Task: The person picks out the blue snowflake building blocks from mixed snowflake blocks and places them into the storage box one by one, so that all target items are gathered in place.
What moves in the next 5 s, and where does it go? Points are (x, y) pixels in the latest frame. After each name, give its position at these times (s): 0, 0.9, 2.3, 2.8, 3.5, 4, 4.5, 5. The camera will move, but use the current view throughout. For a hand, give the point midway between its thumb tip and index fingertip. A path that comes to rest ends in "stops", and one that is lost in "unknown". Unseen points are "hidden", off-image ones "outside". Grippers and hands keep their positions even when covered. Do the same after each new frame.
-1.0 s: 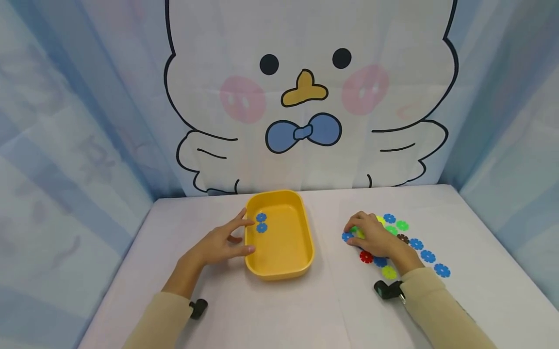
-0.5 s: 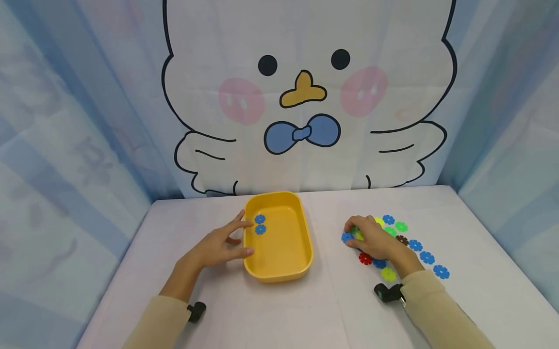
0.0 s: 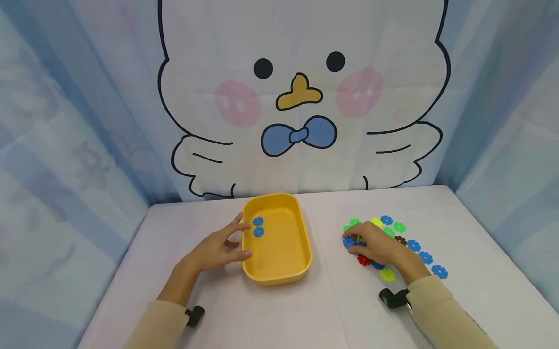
blue snowflake block: (348, 242) (340, 239) (308, 226) (296, 223) (279, 221) (265, 219) (261, 215) (260, 228)
right hand: (345, 243) (338, 241) (305, 228) (294, 224) (277, 221) (263, 220) (260, 217) (259, 229)

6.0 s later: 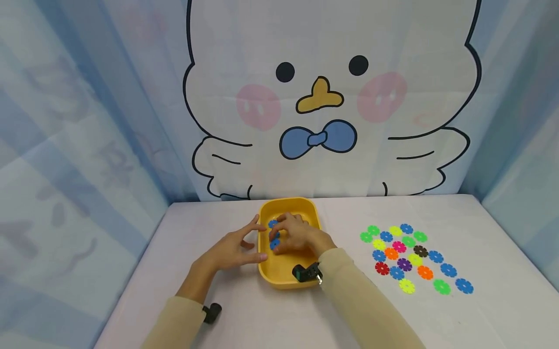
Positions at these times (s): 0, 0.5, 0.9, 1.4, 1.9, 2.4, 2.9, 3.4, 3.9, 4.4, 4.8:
right hand: (273, 245) (274, 242) (282, 238) (296, 235) (316, 232) (346, 234) (369, 243) (386, 250) (388, 253) (381, 255) (378, 254)

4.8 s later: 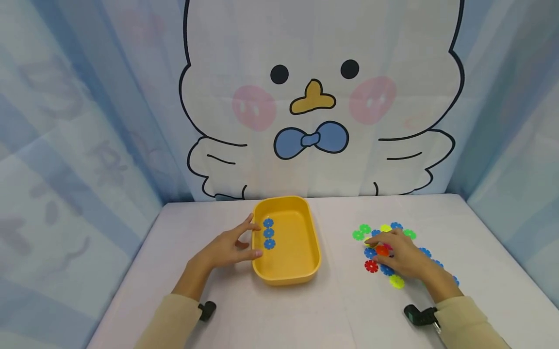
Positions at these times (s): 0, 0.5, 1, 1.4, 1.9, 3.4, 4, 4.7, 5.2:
blue snowflake block: (370, 253) (370, 253) (370, 253) (371, 253) (372, 254) (374, 258) (376, 259) (356, 241) (342, 231)
right hand: (370, 251) (368, 252) (368, 253) (367, 256) (368, 256) (368, 259) (369, 258) (352, 242) (338, 233)

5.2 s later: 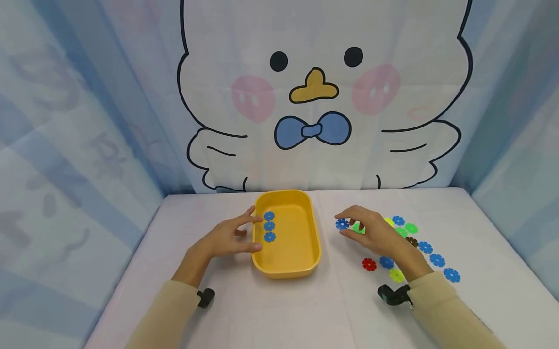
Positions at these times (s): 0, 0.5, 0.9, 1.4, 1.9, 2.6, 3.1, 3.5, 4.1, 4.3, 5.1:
blue snowflake block: (342, 224) (327, 222) (312, 223) (297, 219) (287, 216) (275, 226) (274, 236) (272, 243) (270, 249) stops
right hand: (339, 226) (323, 223) (308, 223) (294, 219) (283, 216) (271, 222) (269, 231) (267, 237) (267, 238) (272, 240) (279, 246)

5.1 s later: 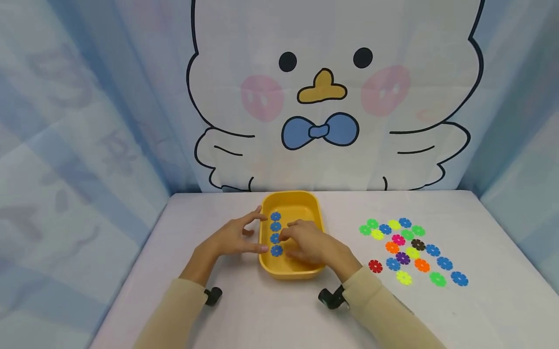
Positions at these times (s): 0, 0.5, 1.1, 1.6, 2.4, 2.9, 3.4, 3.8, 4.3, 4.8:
right hand: (285, 246) (304, 241) (323, 241) (345, 245) (406, 252) (421, 255) (448, 266) (459, 269) (457, 272) (457, 276)

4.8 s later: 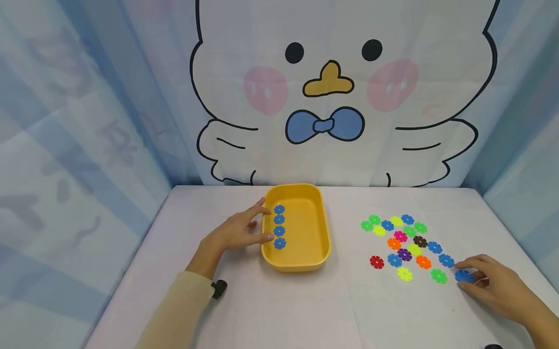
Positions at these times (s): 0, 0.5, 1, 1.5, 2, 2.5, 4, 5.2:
blue snowflake block: (464, 276) (463, 276) (451, 262) (431, 251) (409, 244) (392, 233) (340, 225) (296, 239)
left hand: (275, 224) (274, 224) (275, 226) (272, 231) (275, 237) (275, 236) (273, 228) (275, 227)
right hand: (456, 274) (455, 273) (443, 261) (428, 252) (404, 246) (389, 234) (337, 223) (293, 236)

